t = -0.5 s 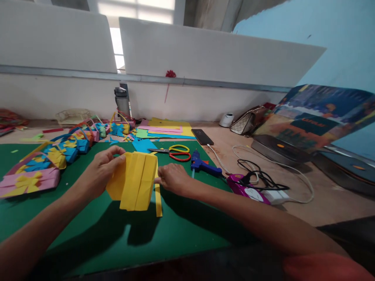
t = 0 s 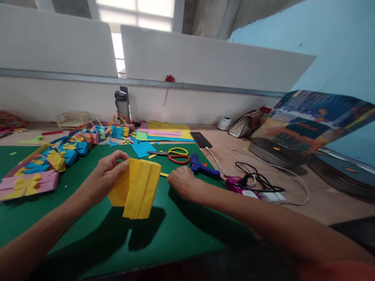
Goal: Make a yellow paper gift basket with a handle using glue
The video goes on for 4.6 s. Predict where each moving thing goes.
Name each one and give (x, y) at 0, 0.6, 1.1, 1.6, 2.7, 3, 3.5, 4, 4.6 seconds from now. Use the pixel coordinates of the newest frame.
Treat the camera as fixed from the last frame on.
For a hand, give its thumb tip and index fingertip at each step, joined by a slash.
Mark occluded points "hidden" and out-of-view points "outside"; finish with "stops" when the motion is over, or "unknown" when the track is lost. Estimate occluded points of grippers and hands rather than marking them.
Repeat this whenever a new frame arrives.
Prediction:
yellow paper basket: (136, 188) (139, 196) (147, 225) (147, 229) (150, 231) (150, 230) (153, 233) (155, 223) (157, 216)
long yellow paper strip: (160, 183) (163, 171) (170, 151) (167, 156) (183, 164) (183, 166) (192, 167) (204, 150) (200, 152)
left hand: (133, 160)/(129, 164) (139, 166)/(134, 171) (153, 190)/(149, 192) (155, 193)/(150, 198) (155, 198)/(149, 203) (155, 197)/(149, 204) (158, 198)/(153, 203) (155, 188)/(153, 194) (153, 186)/(157, 190)

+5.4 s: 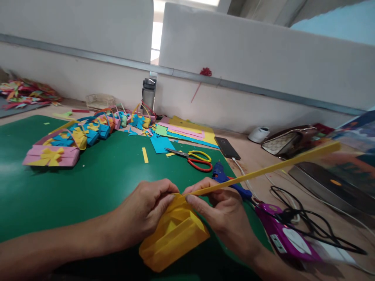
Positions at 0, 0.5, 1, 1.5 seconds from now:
long yellow paper strip: (258, 173) (257, 175) (253, 174) (251, 170)
left hand: (175, 195)/(178, 204) (179, 206)/(180, 202) (177, 208)/(180, 200) (174, 206)/(182, 197)

